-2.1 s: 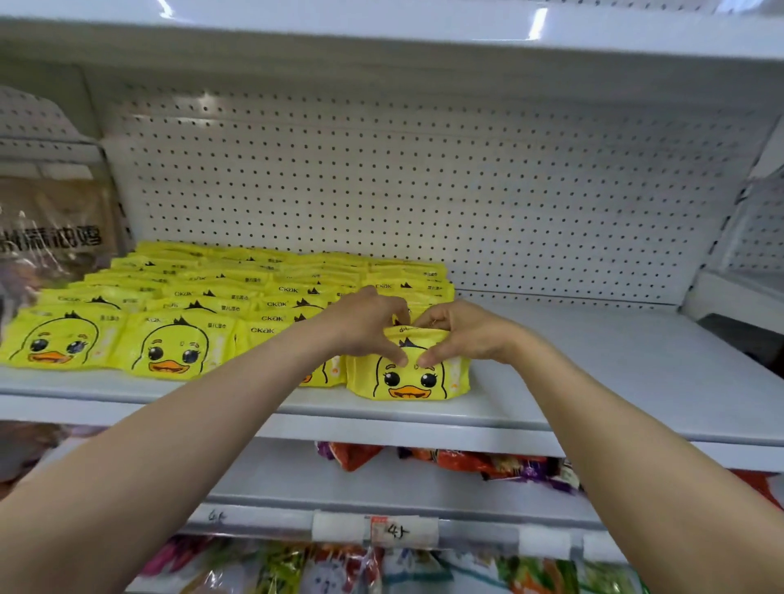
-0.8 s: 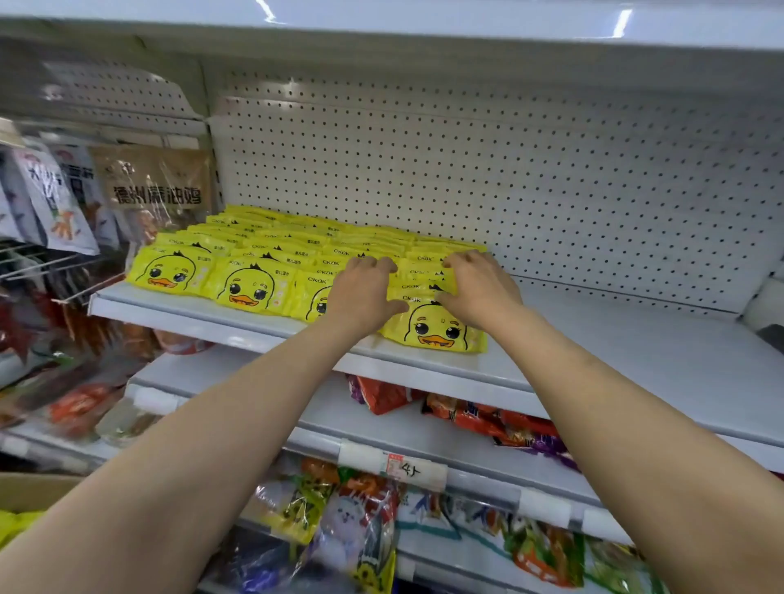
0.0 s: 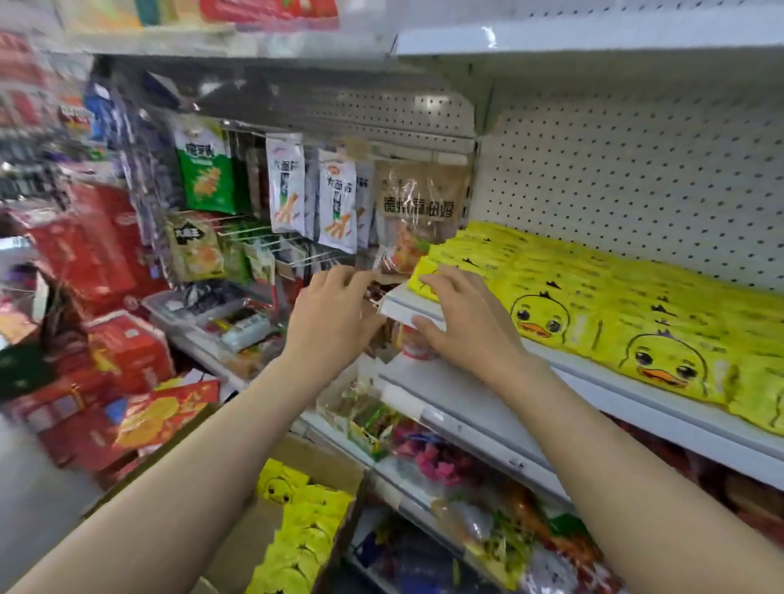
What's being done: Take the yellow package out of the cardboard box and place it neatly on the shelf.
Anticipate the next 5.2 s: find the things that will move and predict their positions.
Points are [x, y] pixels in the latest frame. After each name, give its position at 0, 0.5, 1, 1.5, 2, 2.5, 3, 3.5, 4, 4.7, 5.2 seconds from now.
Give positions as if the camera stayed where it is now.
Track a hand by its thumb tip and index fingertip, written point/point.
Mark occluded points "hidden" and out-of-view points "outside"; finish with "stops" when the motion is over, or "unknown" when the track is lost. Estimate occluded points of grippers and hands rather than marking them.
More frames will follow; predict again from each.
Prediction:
yellow duck wipes pack: hidden hidden [217, 567] [217, 567] [217, 578] [225, 552] [231, 482] [259, 455] [464, 502] outside outside
yellow duck wipes pack: hidden hidden outside outside outside [279, 573] [297, 489] [338, 448] [555, 421] outside outside
left hand: [381, 317]/[371, 274] [265, 345]/[259, 318] [255, 483]/[252, 463] [227, 585]/[232, 578] outside/[214, 588] [219, 563]/[218, 560] [245, 465]/[241, 469] [276, 452]/[293, 439] [464, 491]/[470, 475] outside outside
right hand: [416, 316]/[422, 275] [281, 344]/[293, 317] [283, 483]/[294, 468] [264, 580]/[276, 574] [258, 590]/[276, 569] [277, 558]/[285, 554] [296, 459]/[300, 478] [322, 454]/[333, 448] [554, 424]/[551, 409] outside outside

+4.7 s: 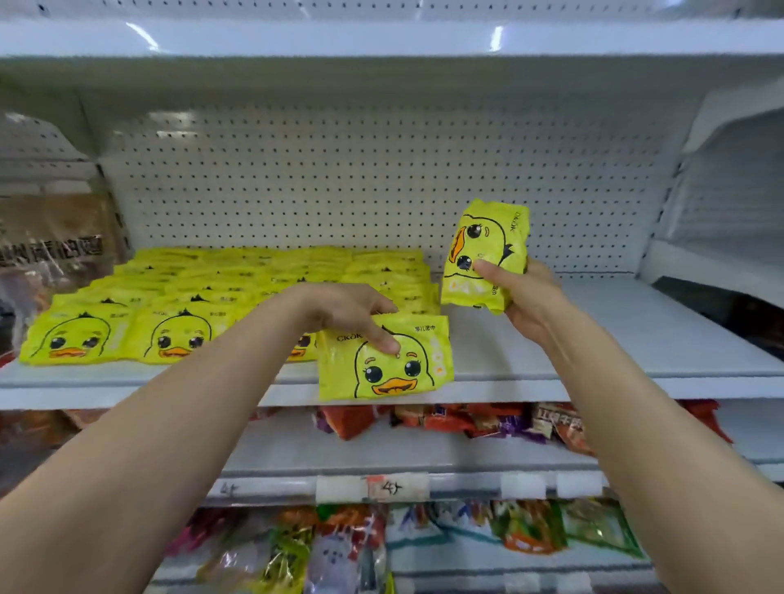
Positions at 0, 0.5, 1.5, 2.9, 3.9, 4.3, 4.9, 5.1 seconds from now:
yellow duck wipes pack: [386, 359] [479, 268] [473, 267] [483, 230] [483, 230] [483, 230] hidden hidden
yellow duck wipes pack: [485, 255] [559, 213] [543, 208] [515, 255] [467, 270] [464, 269] [459, 266] [458, 266]
left hand: [399, 347]/[398, 308] [487, 273]/[480, 267] [471, 273]/[464, 261] [511, 220]/[508, 203] [452, 264]/[443, 249] [448, 268]/[441, 248] [450, 277]/[436, 240] [448, 268]/[436, 237]
right hand: [473, 267]/[480, 255] [553, 217]/[558, 212] [545, 215]/[546, 207] [518, 256]/[519, 243] [473, 263]/[483, 254] [470, 273]/[472, 252] [466, 281]/[478, 249] [467, 275]/[483, 242]

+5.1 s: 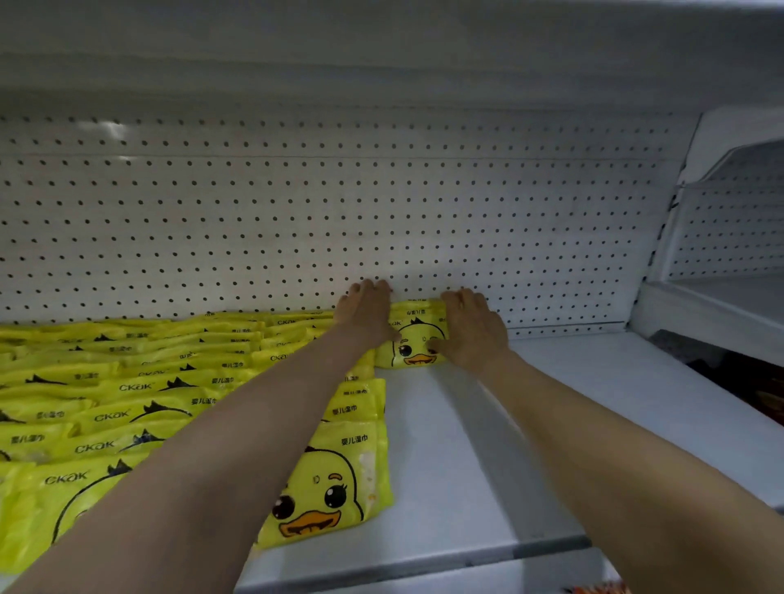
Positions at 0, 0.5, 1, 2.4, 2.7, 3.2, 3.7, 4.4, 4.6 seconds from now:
yellow duck wipes pack: [414, 337] [419, 321] stops
left hand: [401, 336]/[384, 292] [313, 337]/[283, 294] outside outside outside outside outside unknown
right hand: [428, 344]/[446, 297] [362, 329]/[375, 285] outside outside outside outside outside outside outside

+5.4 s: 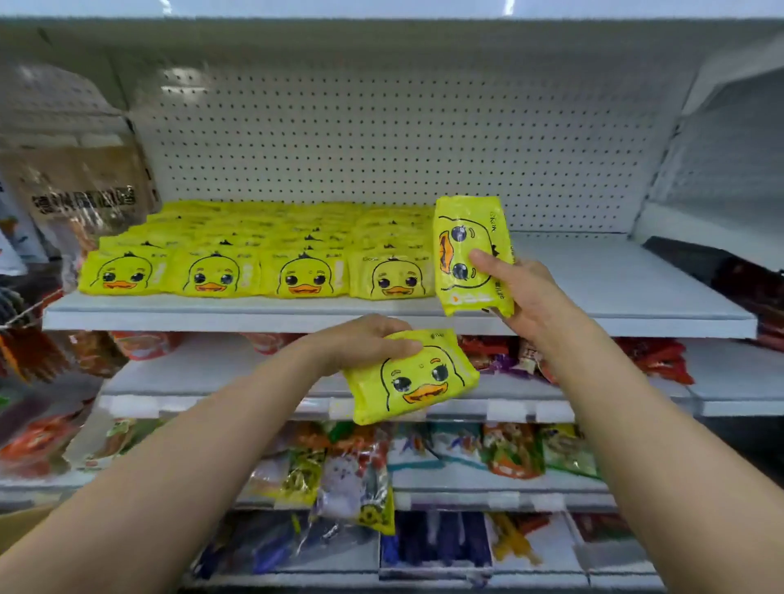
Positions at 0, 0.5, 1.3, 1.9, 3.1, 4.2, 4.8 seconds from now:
yellow duck wipes pack: [412, 375] [479, 286] [474, 225] [469, 228] hidden hidden hidden
yellow duck wipes pack: [473, 256] [545, 190] [553, 180] [535, 191] [469, 238] stops
left hand: [426, 344]/[420, 348] [484, 292]/[480, 283] [478, 231]/[466, 222] [468, 235]/[462, 210] [462, 237]/[449, 216] [430, 204]/[415, 179] [260, 304]/[235, 252]
right hand: [467, 261]/[469, 256] [543, 195]/[543, 193] [556, 182]/[553, 182] [538, 195]/[536, 193] [470, 245]/[468, 214] [457, 198]/[466, 174] [300, 273]/[302, 234]

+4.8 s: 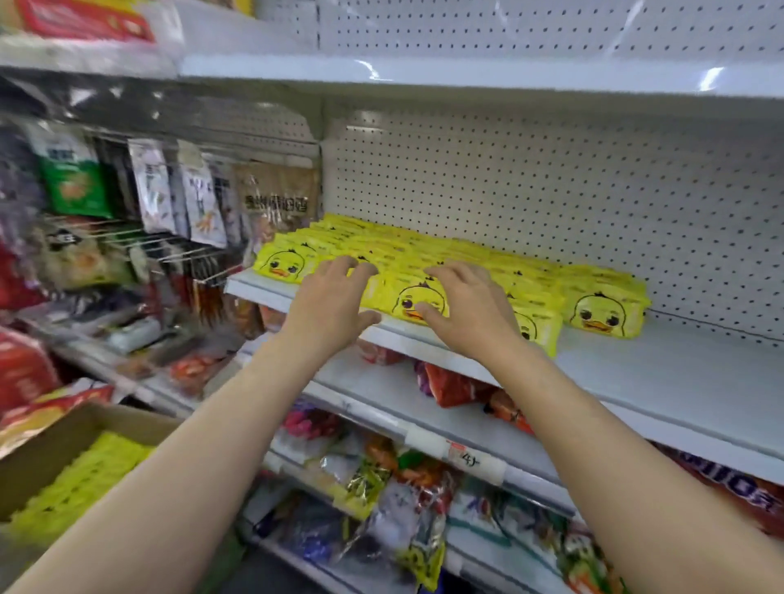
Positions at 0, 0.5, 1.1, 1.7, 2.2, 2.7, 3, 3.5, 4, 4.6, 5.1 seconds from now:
yellow duck wipes pack: hidden [179, 528] [179, 528] [179, 528] [178, 535] [130, 515] [118, 471] [157, 405] [340, 397] [558, 317] [613, 294]
yellow duck wipes pack: hidden hidden [189, 506] [189, 506] [183, 513] [171, 465] [186, 423] [227, 360] [451, 314] [693, 272] [738, 276]
left hand: [377, 319]/[371, 270] [149, 309]/[135, 273] [74, 376]/[78, 355] [153, 509]/[164, 494] [159, 547]/[168, 534] [130, 504]/[130, 510] [129, 449]/[132, 467] [158, 409]/[201, 400] [356, 405]/[374, 394] [571, 336]/[572, 323] [618, 312]/[619, 288]
right hand: [418, 301]/[429, 267] [175, 305]/[191, 274] [102, 362]/[120, 345] [172, 499]/[190, 487] [182, 512]/[194, 503] [179, 454]/[187, 456] [200, 408]/[202, 418] [236, 353]/[238, 365] [466, 297]/[464, 313] [691, 276]/[690, 272] [737, 279]/[739, 277]

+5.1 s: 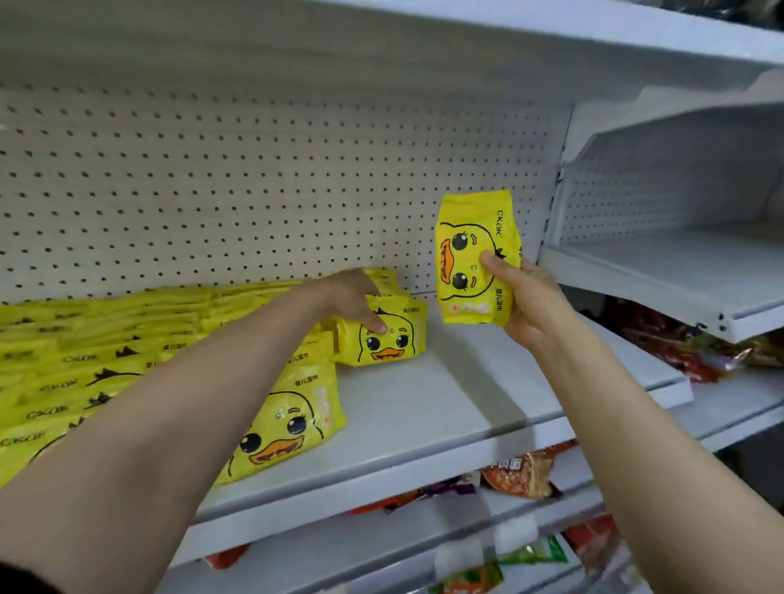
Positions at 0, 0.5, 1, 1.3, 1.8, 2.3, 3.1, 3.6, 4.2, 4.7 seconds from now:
yellow duck wipes pack: [382, 332] [398, 326] [421, 315] [421, 315] hidden hidden hidden hidden hidden hidden
yellow duck wipes pack: [477, 257] [460, 242] [416, 306] [405, 333] [392, 344] [391, 349] [390, 352] [390, 352] hidden hidden
left hand: [390, 327]/[379, 293] [379, 339]/[357, 299] [336, 282]/[353, 268] [388, 331]/[379, 291] [372, 327]/[347, 322] [379, 357]/[349, 320] [331, 341]/[305, 286] outside unknown
right hand: [477, 261]/[474, 255] [461, 244]/[456, 240] [413, 300]/[407, 285] [391, 327]/[380, 310] [397, 337]/[388, 308] [391, 343]/[385, 311] [358, 320]/[349, 278] outside unknown

